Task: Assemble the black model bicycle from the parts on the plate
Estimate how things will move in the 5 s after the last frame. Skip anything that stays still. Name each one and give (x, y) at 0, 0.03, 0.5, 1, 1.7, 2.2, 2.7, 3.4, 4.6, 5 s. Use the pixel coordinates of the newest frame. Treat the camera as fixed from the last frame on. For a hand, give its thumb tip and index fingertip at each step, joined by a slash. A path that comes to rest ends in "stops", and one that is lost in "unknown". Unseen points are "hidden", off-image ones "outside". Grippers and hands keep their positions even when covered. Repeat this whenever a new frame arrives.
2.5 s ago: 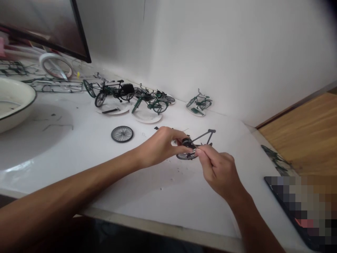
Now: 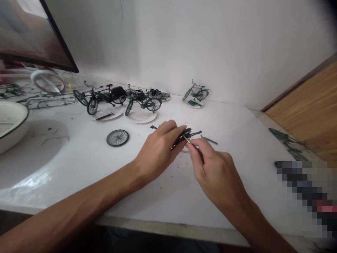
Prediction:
partly assembled black model bicycle: (184, 136) (184, 136) (185, 135) (185, 133) (186, 134) (185, 134) (190, 140) (187, 128) (199, 143) (197, 134)
small black-handled screwdriver: (194, 146) (194, 146) (197, 144) (196, 141) (208, 143) (219, 142) (236, 128) (208, 153) (212, 161) (197, 146)
left hand: (186, 139)/(190, 130) (186, 139)/(190, 131) (189, 137)/(187, 143) (188, 136)/(184, 144) (190, 139)/(186, 142) (185, 138)/(188, 131) (186, 141)/(195, 135) (183, 135)/(180, 127) (187, 148)/(190, 149) (183, 138)/(181, 139)
right hand: (189, 146)/(188, 147) (189, 146)/(188, 146) (192, 143)/(190, 142) (195, 142)/(193, 141) (201, 140)/(198, 143) (213, 139)/(212, 149) (234, 132)/(225, 137) (203, 152)/(196, 152) (201, 155)/(204, 171) (198, 147)/(191, 162)

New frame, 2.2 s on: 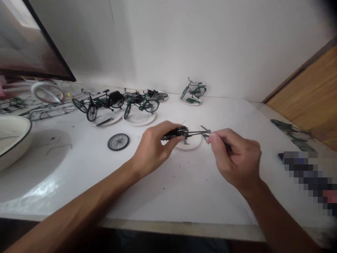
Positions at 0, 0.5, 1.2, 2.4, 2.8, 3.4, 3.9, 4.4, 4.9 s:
partly assembled black model bicycle: (183, 133) (188, 139) (184, 128) (197, 141) (194, 132) (194, 134) (195, 134) (194, 132) (193, 135)
small black-handled screwdriver: (217, 139) (233, 123) (206, 151) (211, 158) (195, 144) (196, 144) (195, 145) (193, 147) (193, 152)
left hand: (183, 137)/(185, 130) (184, 140)/(192, 133) (181, 135)/(176, 127) (186, 147)/(188, 148) (181, 137)/(178, 139) (182, 140)/(180, 139) (182, 140)/(185, 136) (184, 143)/(182, 139) (185, 141)/(183, 140)
right hand: (211, 137)/(210, 146) (230, 128)/(222, 133) (201, 150)/(195, 150) (200, 153)/(203, 168) (196, 145)/(190, 161) (199, 141)/(194, 160) (198, 140)/(191, 158) (196, 143)/(190, 161) (194, 144)/(192, 162)

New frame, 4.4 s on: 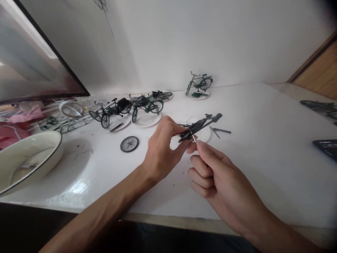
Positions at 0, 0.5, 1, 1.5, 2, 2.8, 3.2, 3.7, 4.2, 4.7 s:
partly assembled black model bicycle: (197, 127) (197, 130) (197, 130) (198, 136) (202, 140) (201, 138) (203, 140) (205, 140) (203, 142) (202, 141)
small black-handled screwdriver: (196, 143) (198, 148) (201, 148) (200, 147) (202, 146) (206, 140) (205, 139) (206, 139) (204, 142) (207, 143)
left hand: (189, 139)/(185, 135) (190, 137)/(186, 137) (190, 137)/(186, 135) (193, 141)/(187, 138) (195, 145)/(191, 144) (198, 145)/(204, 138) (195, 144)/(202, 143) (194, 146)/(206, 138) (191, 143)/(200, 143) (192, 144)/(202, 141)
right hand: (198, 138)/(194, 157) (197, 140)/(197, 158) (199, 140)/(204, 160) (199, 142)/(206, 163) (203, 145)/(207, 165) (207, 139)/(208, 158) (204, 142)/(207, 161) (204, 144)/(207, 161) (205, 143)/(210, 162) (206, 146)/(209, 160)

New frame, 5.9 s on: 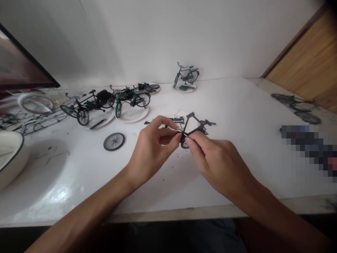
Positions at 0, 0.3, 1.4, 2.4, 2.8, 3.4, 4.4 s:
partly assembled black model bicycle: (190, 129) (190, 129) (172, 112) (196, 114) (193, 117) (203, 125) (200, 125)
small black-handled screwdriver: (187, 136) (187, 135) (187, 146) (187, 151) stops
left hand: (183, 136)/(180, 133) (183, 136)/(180, 134) (163, 114)/(159, 118) (186, 130)/(184, 134) (185, 135)/(186, 139) (185, 129)/(183, 135) (182, 132)/(168, 126)
right hand: (189, 142)/(196, 153) (190, 141)/(193, 150) (195, 153)/(195, 157) (192, 130)/(189, 131) (190, 134)/(190, 136) (185, 141)/(186, 132) (186, 137)/(187, 130)

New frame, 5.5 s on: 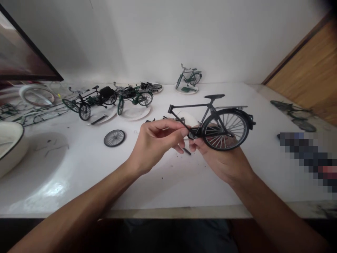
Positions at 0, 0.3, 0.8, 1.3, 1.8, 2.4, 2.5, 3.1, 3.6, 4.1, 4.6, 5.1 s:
partly assembled black model bicycle: (211, 124) (212, 127) (210, 128) (211, 133) (209, 124) (193, 122) (191, 119) (206, 124) (184, 122) (185, 114) (202, 130) (197, 135)
left hand: (190, 129)/(189, 136) (189, 130)/(190, 136) (194, 140)/(200, 136) (188, 146)/(191, 142) (196, 152)/(194, 134) (190, 136)/(185, 124) (188, 138)/(186, 121) (186, 138)/(197, 122) (173, 123)/(174, 131) (172, 119)/(173, 117) (175, 136)/(193, 132) (186, 140)/(187, 128)
right hand: (190, 138)/(194, 136) (190, 139)/(190, 142) (192, 144)/(192, 141) (190, 150)/(193, 144) (195, 138)/(198, 127) (215, 141)/(191, 126) (215, 122)/(193, 126) (195, 133)/(193, 125) (193, 126)/(188, 130) (193, 129)/(194, 116) (223, 123)/(201, 123) (194, 127)/(191, 129)

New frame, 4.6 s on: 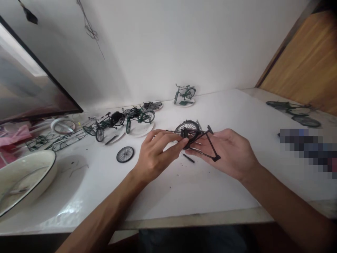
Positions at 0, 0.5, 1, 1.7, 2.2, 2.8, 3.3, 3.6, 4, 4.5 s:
partly assembled black model bicycle: (196, 139) (195, 144) (188, 150) (188, 154) (189, 159) (182, 159) (183, 158) (183, 157) (183, 158) (184, 161)
left hand: (176, 147)/(189, 142) (185, 149)/(184, 139) (185, 147)/(179, 135) (184, 162)/(185, 162) (182, 167)/(183, 170) (178, 149)/(183, 146) (177, 150)/(181, 144) (177, 150)/(181, 146) (177, 150)/(179, 145) (180, 149)/(179, 148)
right hand: (212, 131)/(195, 134) (190, 138)/(189, 139) (184, 150)/(183, 132) (188, 141)/(181, 137) (188, 143)/(179, 140) (185, 145)/(176, 137) (185, 145)/(178, 136) (185, 145)/(177, 137) (186, 146)/(178, 139) (184, 148)/(178, 142)

